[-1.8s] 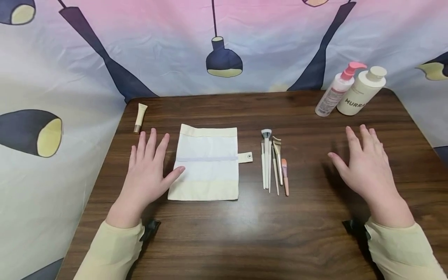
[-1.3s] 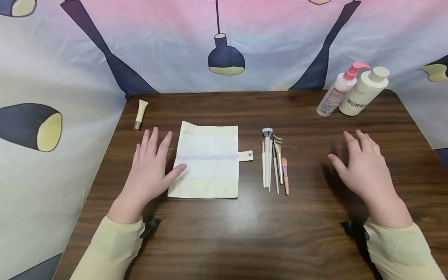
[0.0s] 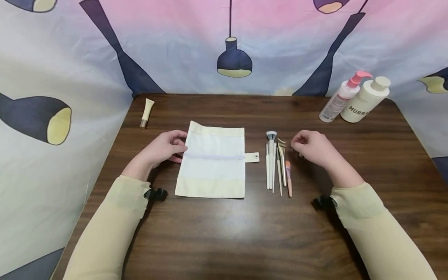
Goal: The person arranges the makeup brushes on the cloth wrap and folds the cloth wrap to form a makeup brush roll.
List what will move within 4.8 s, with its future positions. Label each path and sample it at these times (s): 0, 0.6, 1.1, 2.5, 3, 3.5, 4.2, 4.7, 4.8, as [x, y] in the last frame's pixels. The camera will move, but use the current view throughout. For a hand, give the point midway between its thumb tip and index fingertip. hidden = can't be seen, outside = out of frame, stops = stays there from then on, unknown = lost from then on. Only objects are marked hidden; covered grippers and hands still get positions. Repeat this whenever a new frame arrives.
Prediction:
large white makeup brush with gray and white bristles: [272, 158] [272, 158] [272, 158] [270, 159] [270, 158] [272, 157] [273, 150] [271, 145] [270, 145]
right hand: [288, 145] [271, 146] [268, 147] [267, 147] [269, 146] [269, 145] [269, 139] [267, 131] [267, 131]

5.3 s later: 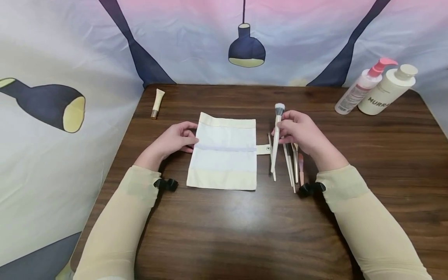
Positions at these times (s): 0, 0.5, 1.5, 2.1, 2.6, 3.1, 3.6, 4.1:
large white makeup brush with gray and white bristles: [276, 137] [259, 123] [220, 122] [212, 116] [208, 125] [207, 130] [206, 138] [205, 142]
right hand: [273, 122] [257, 109] [216, 107] [208, 104] [203, 111] [204, 117] [201, 124] [200, 127]

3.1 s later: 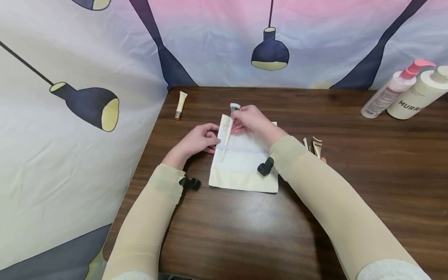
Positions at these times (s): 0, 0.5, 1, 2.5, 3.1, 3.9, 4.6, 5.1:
large white makeup brush with gray and white bristles: [228, 131] [227, 140] [226, 143] stops
gold makeup brush with curved head: [318, 149] [318, 149] [318, 149] [318, 149] [318, 149] [318, 149] [318, 149] [337, 158]
right hand: [226, 119] [223, 126] [222, 129] [223, 135] [240, 123] [291, 123] [312, 138] [316, 146]

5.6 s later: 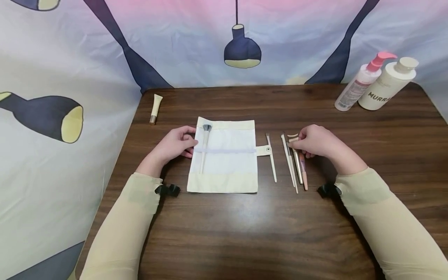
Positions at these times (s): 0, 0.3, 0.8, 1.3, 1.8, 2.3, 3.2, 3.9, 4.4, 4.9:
gold makeup brush with curved head: [297, 159] [297, 159] [297, 158] [296, 158] [297, 159] [297, 160] [297, 155] [292, 146] [290, 144] [274, 135]
right hand: [290, 147] [288, 146] [286, 142] [287, 142] [286, 145] [284, 143] [287, 145] [285, 135] [284, 131] [269, 122]

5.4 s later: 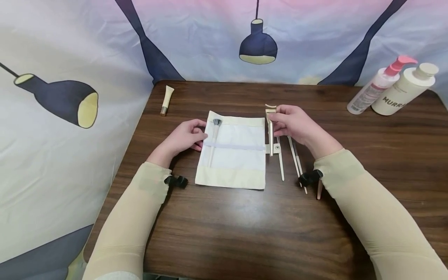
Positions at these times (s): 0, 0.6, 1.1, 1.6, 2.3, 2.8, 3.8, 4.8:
gold makeup brush with curved head: [271, 130] [253, 131] [242, 129] [236, 125] [232, 121] [231, 123] [229, 131] [227, 141]
right hand: [266, 117] [248, 119] [237, 116] [231, 113] [229, 109] [227, 111] [224, 117] [222, 126]

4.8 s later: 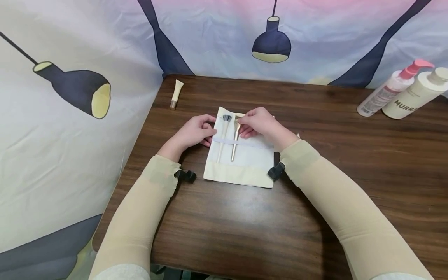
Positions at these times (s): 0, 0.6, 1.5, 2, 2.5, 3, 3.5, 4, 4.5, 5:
right hand: [232, 123] [230, 125] [235, 125] [262, 117] [291, 120] [312, 142] [326, 164] [326, 173] [324, 176] [323, 178]

